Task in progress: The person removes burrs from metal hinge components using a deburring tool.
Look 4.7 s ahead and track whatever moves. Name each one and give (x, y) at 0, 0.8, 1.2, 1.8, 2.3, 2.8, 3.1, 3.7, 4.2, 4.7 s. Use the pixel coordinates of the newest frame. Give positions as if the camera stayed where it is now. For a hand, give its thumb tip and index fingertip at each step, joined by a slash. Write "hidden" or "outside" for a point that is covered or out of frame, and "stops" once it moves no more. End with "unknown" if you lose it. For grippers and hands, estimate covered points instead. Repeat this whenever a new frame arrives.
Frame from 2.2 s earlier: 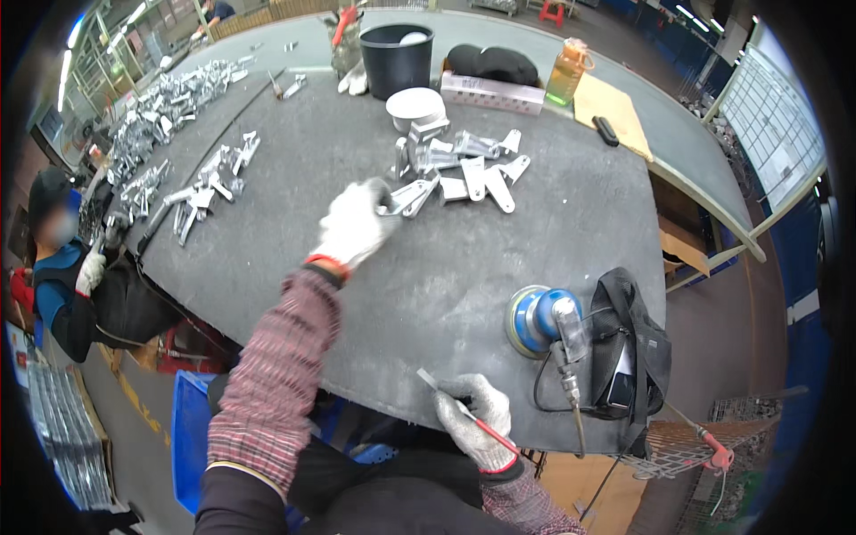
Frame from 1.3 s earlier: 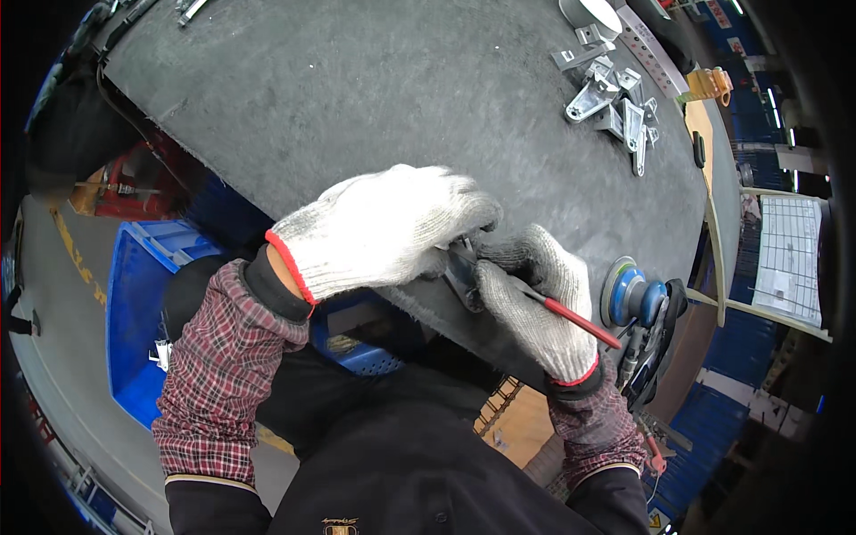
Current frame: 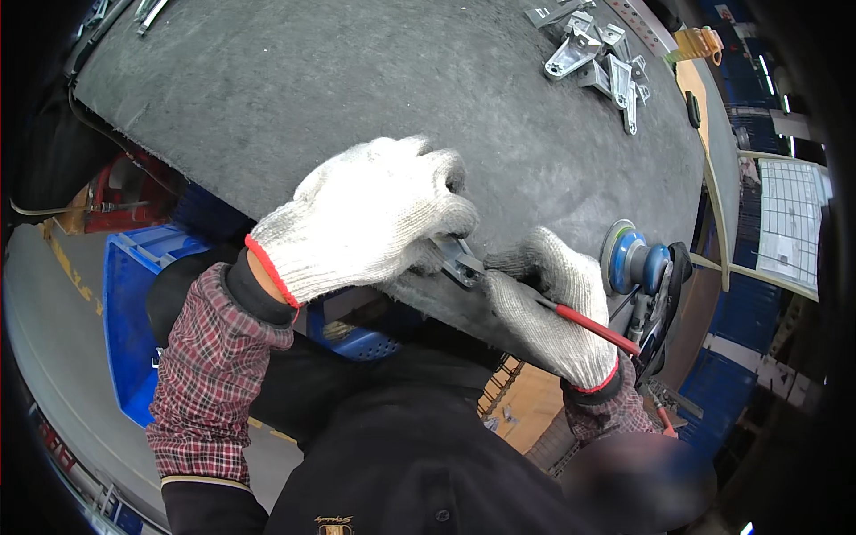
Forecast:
red-handled deburring tool: (548, 305) (577, 315) (553, 326) (555, 316) (548, 324) (549, 337) (529, 350) (519, 356) (559, 352) (553, 306)
silver metal hinge: (452, 254) (454, 254) (454, 256) (454, 254) (455, 256) (412, 225) (117, 341) hidden hidden hidden
silver metal hinge: (551, 12) (551, 12) (551, 12) (551, 12) (551, 12) (551, 12) (551, 12) outside (413, 206) (411, 240)
left hand: (427, 255)/(451, 225) (430, 256)/(450, 224) (425, 255)/(450, 224) (425, 256)/(449, 223) (424, 255)/(447, 223) (379, 241)/(399, 192) (120, 373)/(101, 365) outside (366, 229)/(418, 150) (374, 258)/(399, 200)
right hand: (495, 280)/(499, 260) (507, 295)/(515, 280) (501, 303)/(508, 284) (500, 298)/(512, 283) (499, 294)/(509, 282) (509, 312)/(512, 304) (504, 330)/(516, 318) (498, 332)/(512, 320) (522, 326)/(524, 319) (489, 283)/(496, 263)

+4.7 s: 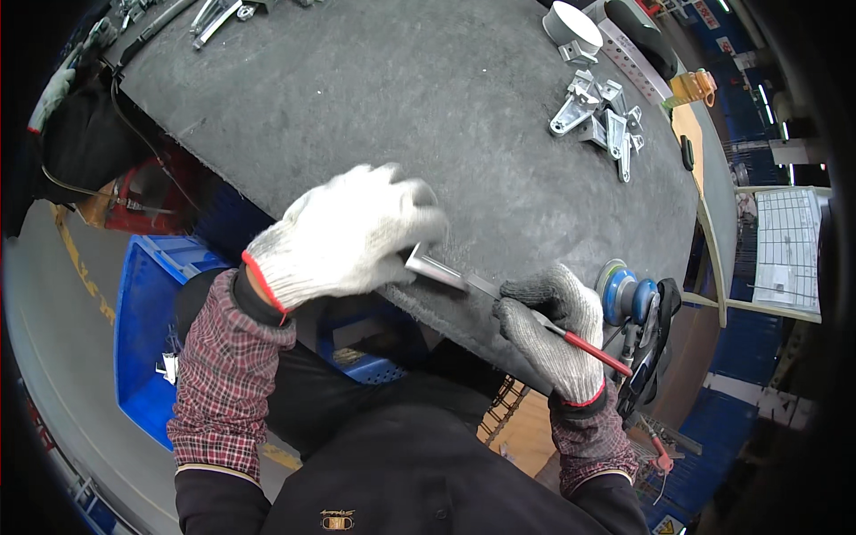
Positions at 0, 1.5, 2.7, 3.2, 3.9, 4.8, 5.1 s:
red-handled deburring tool: (551, 326) (536, 318) (528, 292) (528, 290) (540, 337) (539, 328) (542, 320)
silver metal hinge: (433, 269) (457, 283) (451, 271) (451, 271) (461, 281) stops
left hand: (399, 283)/(424, 235) (426, 270)/(454, 248) (424, 255)/(454, 221) (425, 259)/(454, 221) (433, 279)/(459, 250) (434, 280)/(457, 253) (430, 274)/(458, 246)
right hand: (497, 307)/(504, 291) (488, 302)/(491, 289) (472, 277)/(479, 263) (477, 276)/(483, 264) (489, 320)/(500, 304) (486, 313)/(495, 294) (490, 306)/(499, 289)

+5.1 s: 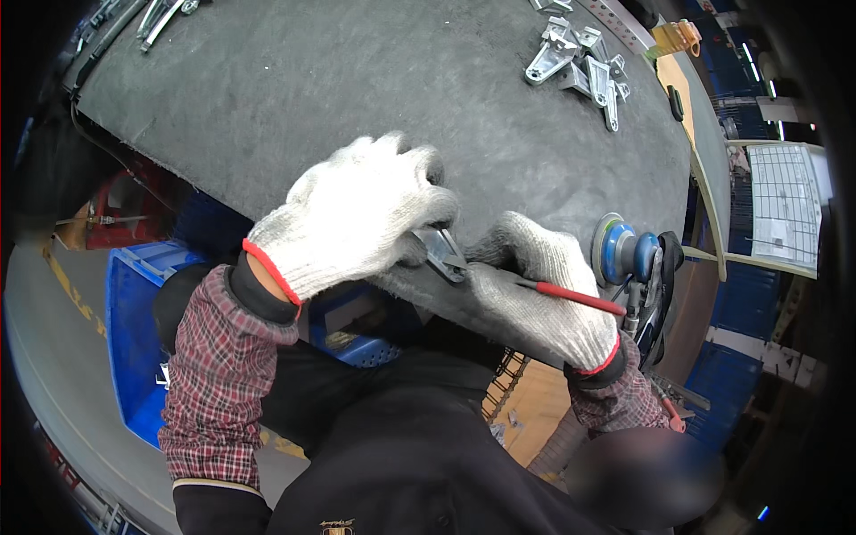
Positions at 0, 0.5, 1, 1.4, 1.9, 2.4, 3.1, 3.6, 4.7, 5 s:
red-handled deburring tool: (534, 285) (535, 343) (518, 346) (542, 341) (537, 304) (537, 298) (537, 273) (538, 276) (513, 252) (514, 246)
silver metal hinge: (441, 250) (115, 323) hidden hidden hidden hidden hidden hidden hidden hidden
silver metal hinge: (550, 60) (550, 60) (541, 54) (425, 201) (429, 232) (435, 240) (441, 242) (442, 240) (433, 232) (434, 233)
left hand: (407, 246)/(433, 212) (111, 351)/(88, 331) (525, 70)/(505, 42) (419, 251)/(405, 222) (398, 227)/(434, 186) (408, 237)/(423, 198) (415, 234)/(430, 191) (416, 234)/(432, 190) (408, 226)/(425, 180) (408, 229)/(423, 184)
right hand: (474, 275)/(482, 255) (507, 322)/(509, 313) (488, 324)/(497, 313) (511, 323)/(516, 315) (484, 285)/(489, 270) (481, 281)/(487, 265) (479, 263)/(485, 246) (479, 265)/(485, 246) (448, 234)/(456, 219) (451, 227)/(458, 214)

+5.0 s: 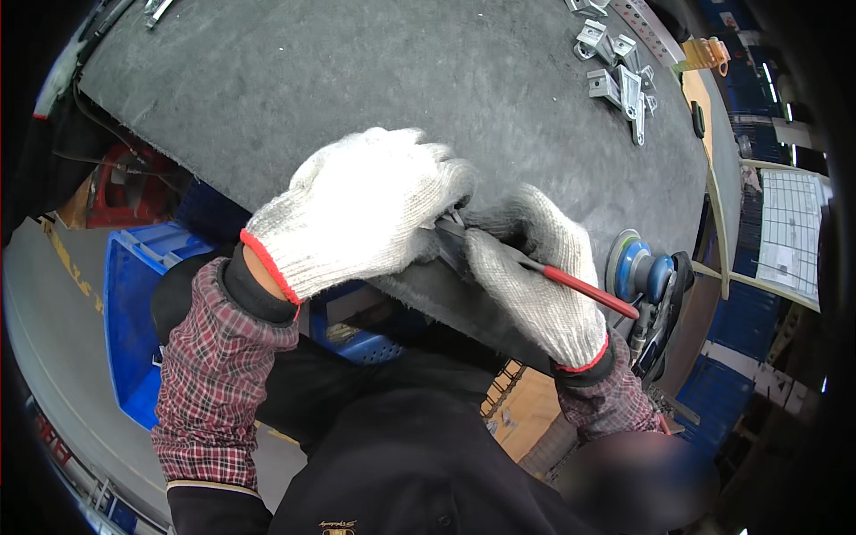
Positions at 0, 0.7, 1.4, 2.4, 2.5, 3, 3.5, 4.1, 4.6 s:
red-handled deburring tool: (536, 266) (535, 277) (543, 351) (568, 350) (561, 347) (543, 316) (567, 313) (545, 306) (548, 299)
silver metal hinge: (452, 242) (443, 239) (111, 331) hidden hidden hidden hidden hidden hidden
silver metal hinge: (603, 86) (603, 86) (603, 86) (425, 204) (429, 214) (439, 224) (434, 232) (434, 238) (436, 243)
left hand: (424, 235)/(444, 188) (414, 238)/(447, 193) (110, 362)/(88, 339) (375, 213)/(409, 156) (391, 225)/(433, 166) (396, 217)/(422, 181) (388, 242)/(415, 191) (392, 241)/(414, 202) (398, 239)/(421, 199)
right hand: (472, 241)/(480, 226) (478, 252)/(481, 235) (526, 323)/(538, 314) (543, 321)/(550, 319) (529, 320)/(535, 316) (496, 291)/(504, 271) (517, 293)/(524, 272) (486, 283)/(490, 262) (485, 281)/(492, 263)

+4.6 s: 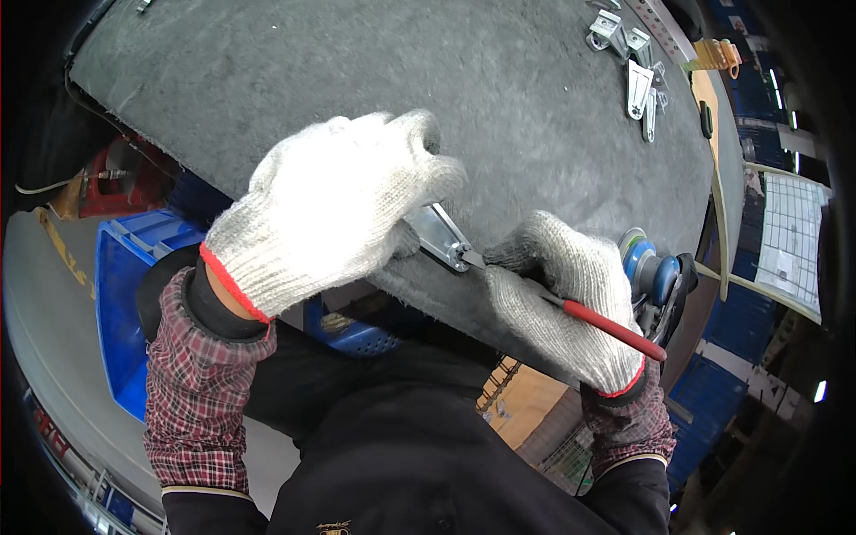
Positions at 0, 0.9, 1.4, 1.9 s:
right hand: (491, 280)/(498, 260) (500, 284)/(508, 261) (482, 267)/(488, 246) (488, 271)/(494, 251)

